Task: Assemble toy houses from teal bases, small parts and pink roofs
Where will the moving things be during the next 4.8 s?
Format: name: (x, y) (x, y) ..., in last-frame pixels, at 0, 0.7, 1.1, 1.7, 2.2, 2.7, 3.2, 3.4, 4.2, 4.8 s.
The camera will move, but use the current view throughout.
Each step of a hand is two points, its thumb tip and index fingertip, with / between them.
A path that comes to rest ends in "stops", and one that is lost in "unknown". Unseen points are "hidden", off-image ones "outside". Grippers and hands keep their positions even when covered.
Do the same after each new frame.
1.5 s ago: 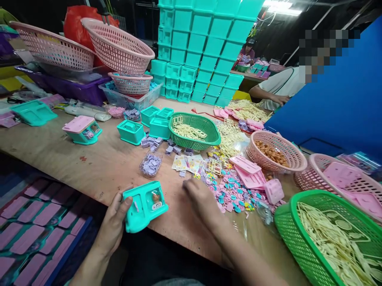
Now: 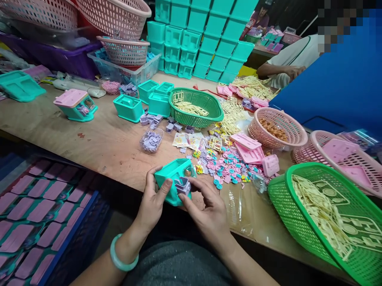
teal toy house base: (175, 180) (178, 181) (181, 182) (183, 185) (182, 175) (186, 178) stops
purple plastic balcony part: (183, 187) (184, 190) (185, 205) (184, 203) (190, 194) (192, 195) (192, 194) (192, 196) (191, 194) (190, 194)
left hand: (169, 178)/(163, 168) (175, 185)/(164, 164) (178, 203)/(168, 170) (185, 215)/(171, 170) (178, 189)/(168, 165) (185, 195)/(174, 168) (182, 194)/(171, 166) (180, 194)/(169, 166) (179, 194)/(168, 165) (186, 205)/(171, 167)
right hand: (182, 192)/(183, 180) (182, 196)/(184, 186) (186, 214)/(194, 184) (188, 208)/(191, 188) (185, 199)/(190, 191) (189, 198)/(192, 190) (192, 198)/(194, 192) (193, 200)/(196, 193) (188, 200)/(192, 193) (189, 198)/(192, 177)

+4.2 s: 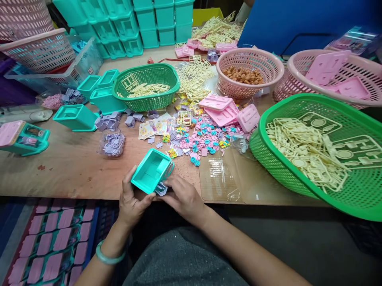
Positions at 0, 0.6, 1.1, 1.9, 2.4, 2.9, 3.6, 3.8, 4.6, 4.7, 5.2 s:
purple plastic balcony part: (161, 189) (162, 189) (162, 190) (162, 189) (163, 189) (162, 189) (161, 190) (162, 192) (158, 193) (157, 193) (150, 187)
left hand: (152, 192)/(133, 167) (165, 199)/(134, 168) (161, 196)/(137, 171) (159, 194)/(136, 170) (161, 194)/(136, 170) (162, 192)/(136, 170) (165, 192)/(136, 168) (165, 194)/(134, 170) (162, 196)/(134, 168) (162, 196)/(133, 168) (156, 191)/(132, 162)
right hand: (159, 196)/(161, 188) (163, 193)/(156, 171) (169, 187)/(157, 173) (163, 194)/(159, 188) (164, 194)/(158, 186) (164, 195)/(158, 186) (168, 191)/(158, 169) (167, 188)/(158, 178) (166, 191)/(158, 181) (166, 190)/(159, 181) (157, 182)/(149, 165)

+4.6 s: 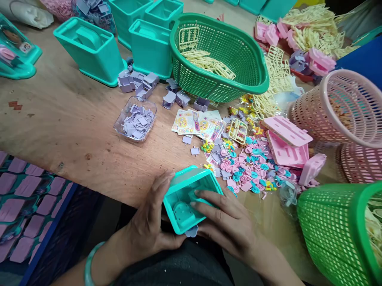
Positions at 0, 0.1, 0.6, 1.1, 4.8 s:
teal toy house base: (191, 200) (191, 200) (190, 190) (176, 185) (171, 231)
purple plastic balcony part: (192, 231) (190, 231) (184, 219) (172, 192) (186, 242)
left hand: (186, 225)/(170, 182) (185, 224)/(169, 183) (182, 219)/(164, 167) (171, 192)/(154, 156) (174, 252)/(162, 195)
right hand: (199, 228)/(192, 209) (199, 226)/(192, 209) (195, 214)/(195, 189) (179, 192)/(189, 150) unknown

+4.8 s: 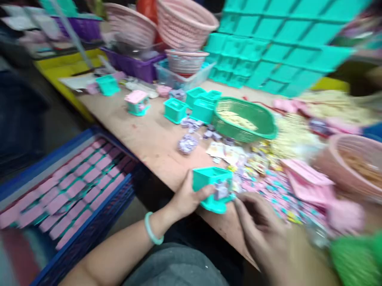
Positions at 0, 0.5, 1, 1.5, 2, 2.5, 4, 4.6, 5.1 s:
teal toy house base: (213, 188) (221, 187) (223, 189) (219, 190) (248, 207) (245, 202) stops
purple plastic balcony part: (221, 191) (228, 193) (230, 199) (218, 201) (229, 215) stops
cream plastic accessory frame: (257, 163) (257, 163) (257, 163) (257, 163) (257, 163) (259, 157) (325, 203) (324, 254) (231, 171)
left hand: (217, 187)/(207, 175) (222, 187)/(211, 175) (225, 196)/(211, 178) (217, 195)/(208, 176) (228, 208)/(238, 181) (262, 151)/(259, 153) (357, 211)/(372, 203) (368, 265)/(365, 249) (252, 166)/(249, 157)

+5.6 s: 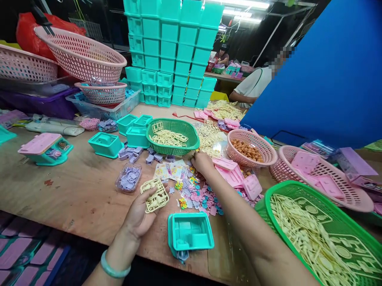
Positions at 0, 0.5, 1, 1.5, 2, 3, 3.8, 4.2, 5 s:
teal toy house base: (190, 234) (190, 234) (190, 234) (190, 234) (190, 234) (185, 241) (194, 238) (194, 240) (178, 261)
cream plastic accessory frame: (155, 195) (158, 197) (134, 204) (131, 208) (133, 208) (186, 240) (198, 238) (199, 241) hidden
yellow plastic flower piece: (192, 156) (166, 196) (143, 198) (142, 200) hidden hidden hidden hidden hidden
small sticker sheet: (162, 171) (162, 171) (161, 174) (160, 171) (146, 207) (186, 230) hidden hidden hidden
pink toy roof: (224, 164) (224, 164) (224, 164) (224, 164) (224, 164) (224, 164) (220, 161) (221, 166) (189, 238)
left hand: (158, 189)/(161, 180) (164, 188)/(167, 180) (140, 196)/(143, 187) (139, 198)/(141, 192) (152, 197)/(155, 183) (184, 255)/(179, 201) (185, 225)/(186, 232) (187, 226)/(188, 224) (170, 226)/(177, 202)
right hand: (193, 157)/(193, 158) (173, 202)/(162, 198) (165, 180)/(165, 178) (165, 173)/(167, 177) (169, 215)/(155, 202) (199, 235)/(184, 214) (218, 159)/(228, 152) (219, 161)/(228, 158) (190, 255)/(182, 222)

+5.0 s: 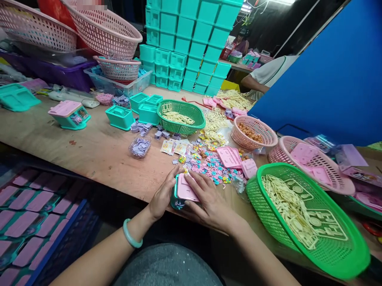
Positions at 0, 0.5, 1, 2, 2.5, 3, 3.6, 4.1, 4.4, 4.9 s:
teal toy house base: (178, 200) (177, 203) (176, 206) (155, 185) (68, 134) stops
pink toy roof: (187, 188) (184, 189) (182, 191) (150, 169) (54, 125) (59, 125) stops
teal toy house base: (120, 118) (120, 118) (120, 118) (120, 118) (120, 118) (133, 140) (156, 178) (166, 182) stops
small flat purple piece: hidden hidden hidden hidden hidden hidden (178, 164) (175, 182) (176, 182) (175, 185)
left hand: (174, 178)/(180, 165) (180, 190)/(177, 167) (179, 194)/(175, 170) (148, 210)/(144, 168) (88, 143)/(60, 123) unknown
right hand: (187, 202)/(184, 177) (178, 205)/(179, 177) (176, 207)/(177, 177) (154, 197)/(165, 157) (143, 180)/(133, 163) (171, 170)/(166, 170) (175, 165)/(171, 166) (175, 182)/(173, 187) (177, 183)/(174, 188) (176, 185)/(172, 192)

